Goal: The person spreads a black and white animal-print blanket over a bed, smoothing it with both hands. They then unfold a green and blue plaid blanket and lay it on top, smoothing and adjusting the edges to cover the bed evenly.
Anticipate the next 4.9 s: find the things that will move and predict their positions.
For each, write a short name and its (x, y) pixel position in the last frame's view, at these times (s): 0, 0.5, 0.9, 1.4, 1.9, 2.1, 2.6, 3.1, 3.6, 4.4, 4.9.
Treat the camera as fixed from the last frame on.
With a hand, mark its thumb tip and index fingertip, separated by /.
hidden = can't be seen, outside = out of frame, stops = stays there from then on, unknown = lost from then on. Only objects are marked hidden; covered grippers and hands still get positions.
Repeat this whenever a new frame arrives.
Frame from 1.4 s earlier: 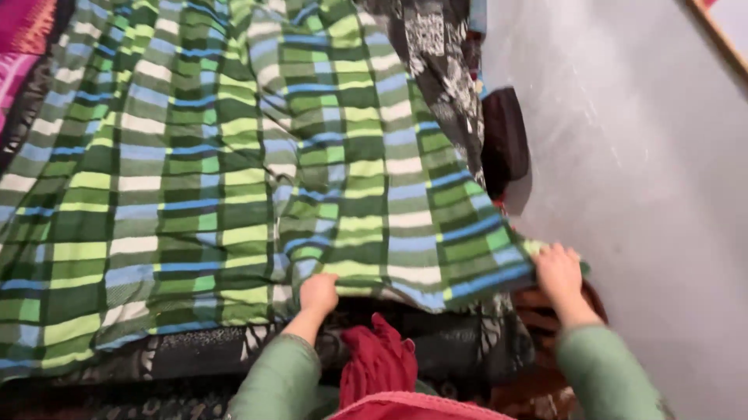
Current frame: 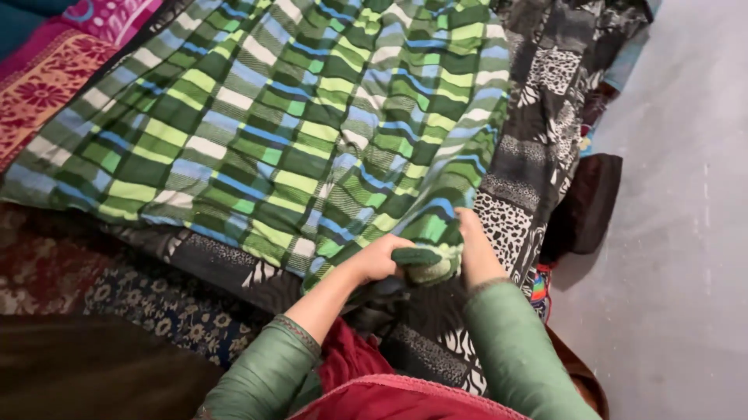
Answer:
green and blue plaid blanket: (292, 123) (300, 140) (318, 140) (422, 163) (379, 175) (338, 172) (338, 172) (338, 172) (338, 172) (244, 162) (253, 118)
left hand: (407, 277)/(423, 259) (441, 234)/(431, 227) (462, 242)/(459, 234) (646, 367)/(633, 353) (561, 344)/(569, 321) (492, 297)/(492, 284) (312, 250)/(310, 237) (201, 212)/(199, 198) (146, 202)/(146, 183) (169, 217)/(179, 200) (157, 175)/(161, 183)
right hand: (458, 221)/(459, 207) (443, 268)/(439, 254) (452, 169)/(455, 175) (685, 274)/(695, 276) (621, 305)/(631, 292) (556, 330)/(564, 311) (481, 283)/(483, 270) (354, 254)/(359, 244) (290, 245)/(291, 234) (260, 238)/(261, 225) (247, 203)/(253, 196)

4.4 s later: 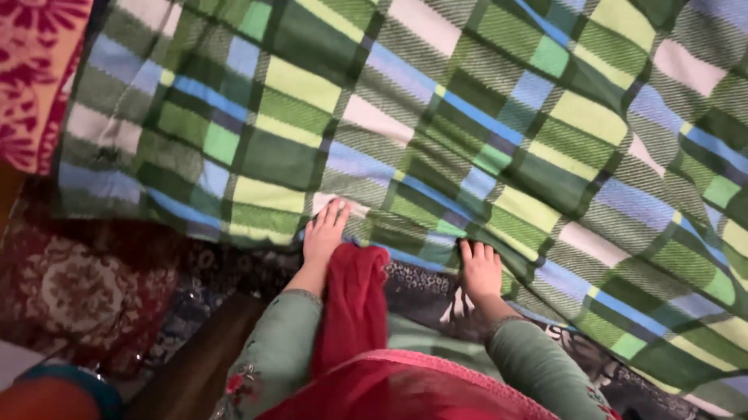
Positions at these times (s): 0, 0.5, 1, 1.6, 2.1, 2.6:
green and blue plaid blanket: (427, 134) (499, 84) (530, 122) (502, 157) (503, 131) (414, 91)
left hand: (342, 236)/(346, 207) (342, 200)/(344, 208) (305, 253)/(303, 254) (267, 292)/(271, 283) (237, 243)/(245, 230) (12, 143)/(22, 127)
right hand: (468, 261)/(464, 241) (530, 279)/(525, 256) (503, 343)/(500, 331) (448, 353)/(460, 333) (456, 287)/(457, 268) (319, 223)/(326, 207)

